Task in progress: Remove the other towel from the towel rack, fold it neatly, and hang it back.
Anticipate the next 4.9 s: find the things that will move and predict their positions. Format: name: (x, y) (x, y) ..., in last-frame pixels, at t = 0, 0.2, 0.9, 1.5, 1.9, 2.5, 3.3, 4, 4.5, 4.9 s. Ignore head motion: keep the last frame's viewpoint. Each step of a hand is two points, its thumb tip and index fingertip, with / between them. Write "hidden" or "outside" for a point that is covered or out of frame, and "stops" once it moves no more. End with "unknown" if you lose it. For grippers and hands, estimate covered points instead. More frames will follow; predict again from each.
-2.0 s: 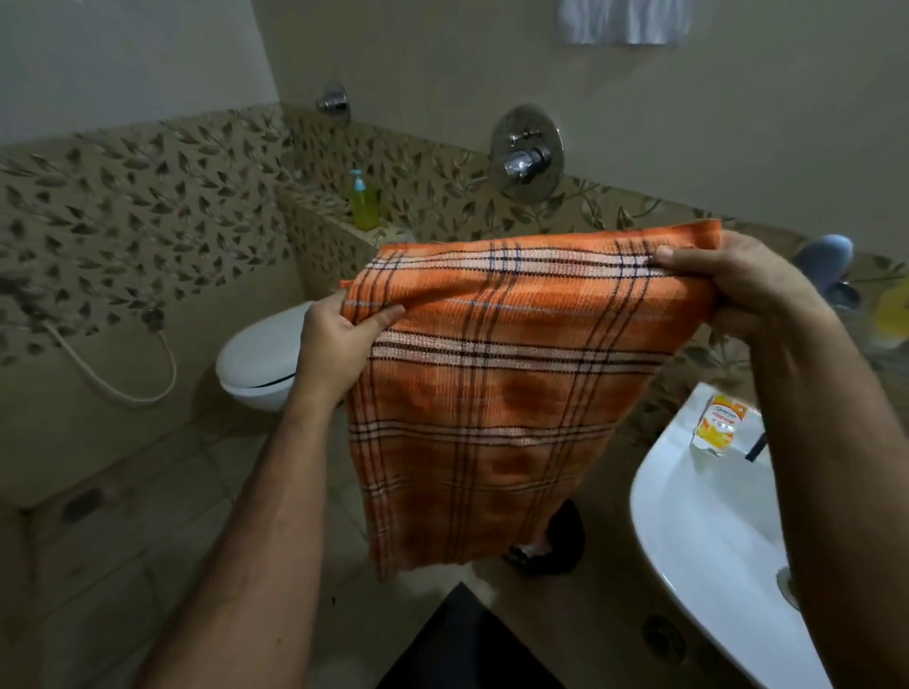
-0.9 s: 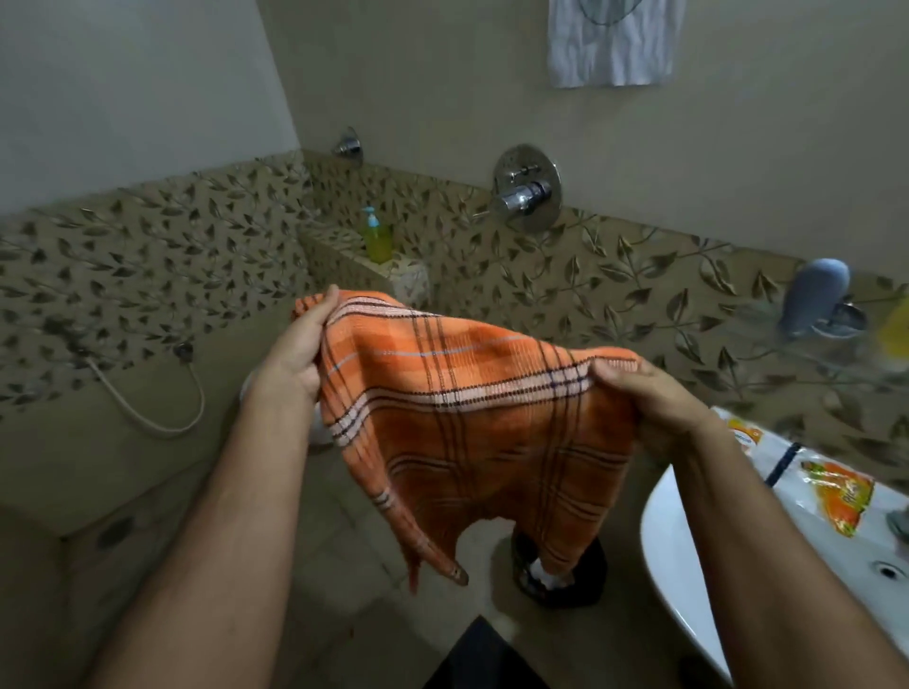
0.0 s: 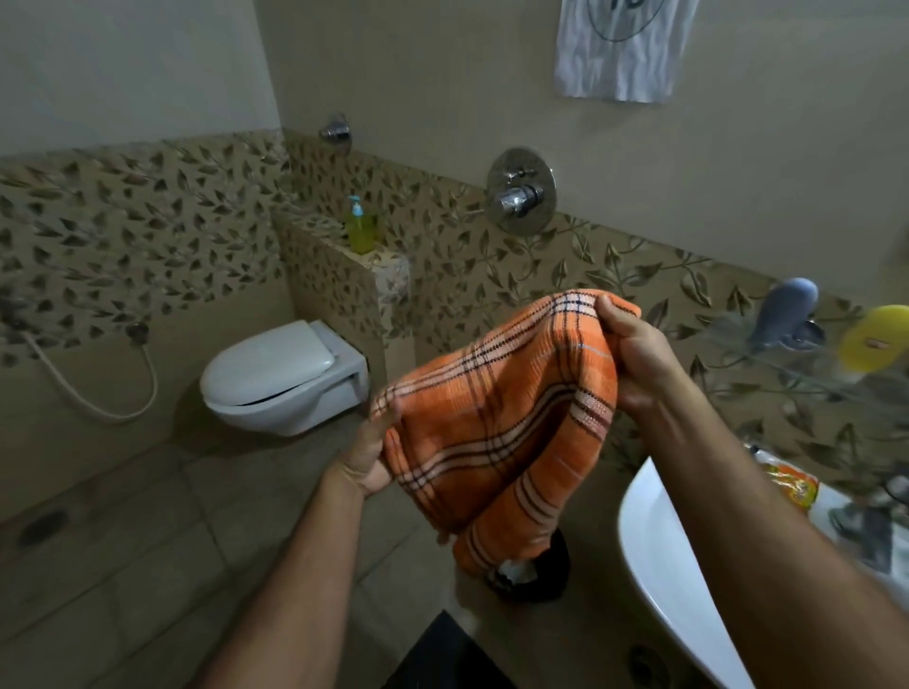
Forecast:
orange plaid towel: (504, 423) (507, 442) (477, 433) (477, 424) (470, 397) (478, 395) (496, 411) (454, 414) (487, 379) (510, 374)
left hand: (414, 397)/(445, 392) (407, 371)/(420, 372) (391, 337)/(394, 339) (389, 353)/(392, 341) (396, 333)/(392, 325) (373, 342)/(308, 329) (404, 309)/(408, 300) (396, 271)/(396, 295) (304, 276)/(356, 299) (347, 360)/(433, 349)
right hand: (595, 298)/(557, 318) (599, 317)/(572, 329) (592, 342)/(568, 347) (582, 339)/(561, 322) (591, 325)/(586, 325) (596, 293)/(583, 285) (615, 288)/(597, 288) (573, 414)/(547, 380) (561, 249)/(531, 263) (579, 256)/(555, 265)

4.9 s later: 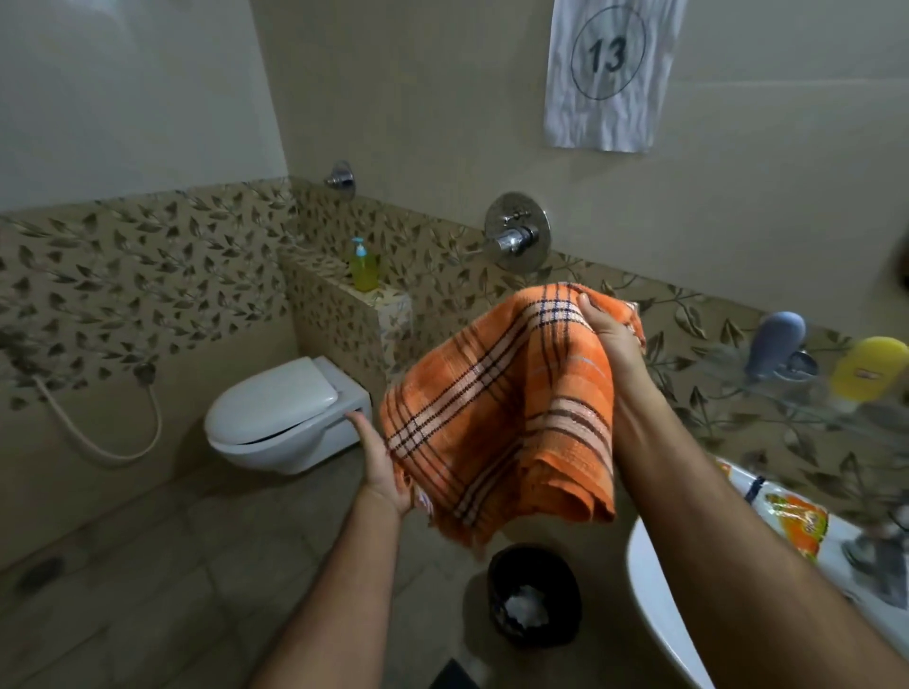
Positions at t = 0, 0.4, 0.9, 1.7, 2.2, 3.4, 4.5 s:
orange plaid towel: (511, 412) (526, 446) (499, 442) (505, 386) (534, 398) (516, 465) (488, 446)
left hand: (354, 402)/(436, 389) (433, 408)/(431, 403) (398, 373)/(348, 341) (387, 364)/(376, 355) (435, 417)/(418, 393) (522, 373)/(513, 363) (461, 354)/(469, 360)
right hand: (572, 299)/(550, 308) (602, 339)/(590, 346) (612, 377)/(627, 345) (629, 341)/(630, 334) (574, 287)/(567, 278) (510, 338)/(518, 322) (542, 364)/(531, 356)

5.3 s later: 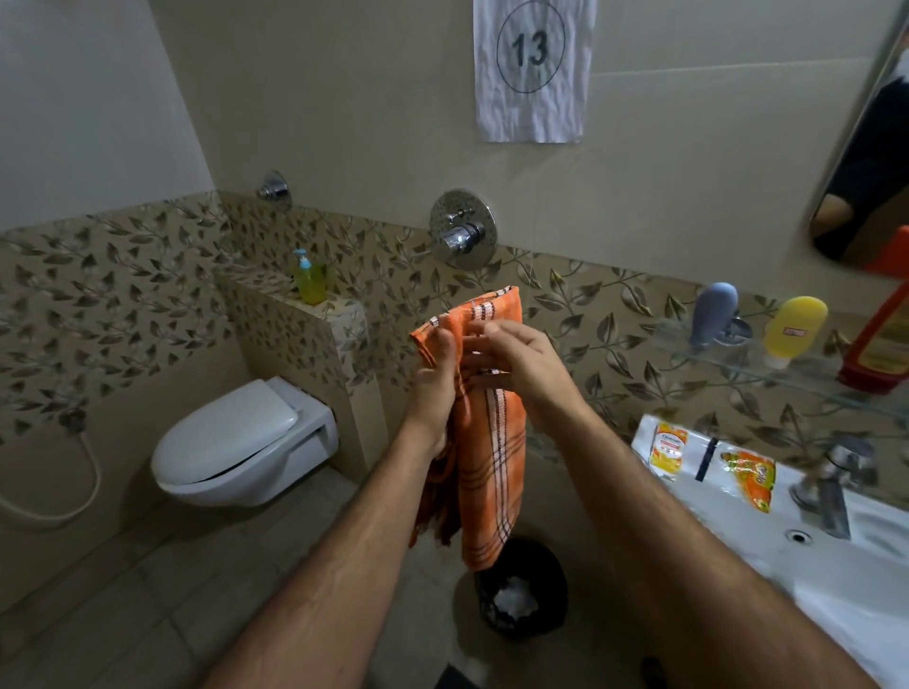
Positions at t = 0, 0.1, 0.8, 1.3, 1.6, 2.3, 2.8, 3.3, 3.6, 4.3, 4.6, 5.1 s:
orange plaid towel: (480, 426) (486, 425) (610, 411) (895, 429) outside outside hidden hidden hidden outside outside outside
left hand: (459, 332)/(490, 345) (489, 343)/(494, 355) (558, 285)/(606, 307) (848, 360)/(806, 341) outside outside unknown
right hand: (485, 327)/(465, 328) (502, 321)/(476, 315) (662, 342)/(657, 322) outside outside unknown

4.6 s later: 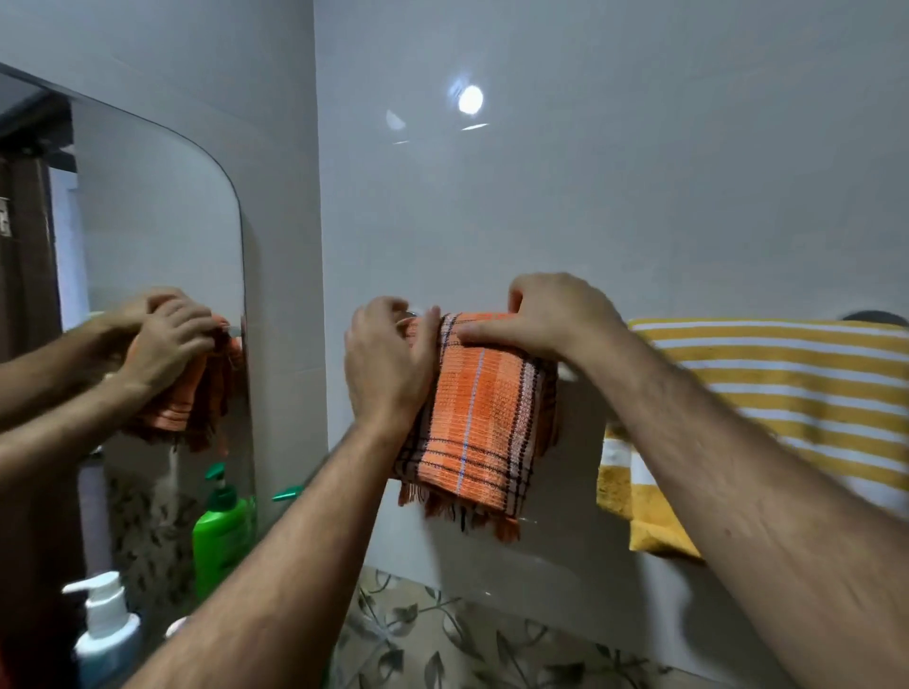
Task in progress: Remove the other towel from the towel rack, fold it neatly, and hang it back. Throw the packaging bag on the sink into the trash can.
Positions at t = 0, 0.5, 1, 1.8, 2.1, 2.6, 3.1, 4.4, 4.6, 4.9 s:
orange plaid towel: (472, 415) (474, 417) (479, 416) (532, 461) (532, 461) (532, 461) hidden hidden hidden hidden
left hand: (433, 306)/(405, 308) (449, 351)/(455, 356) (446, 397)/(441, 403) (427, 629)/(366, 564) outside outside unknown
right hand: (458, 328)/(512, 318) (480, 386)/(536, 368) (511, 389)/(542, 379) (444, 595)/(459, 500) outside/(387, 646) outside outside outside outside unknown

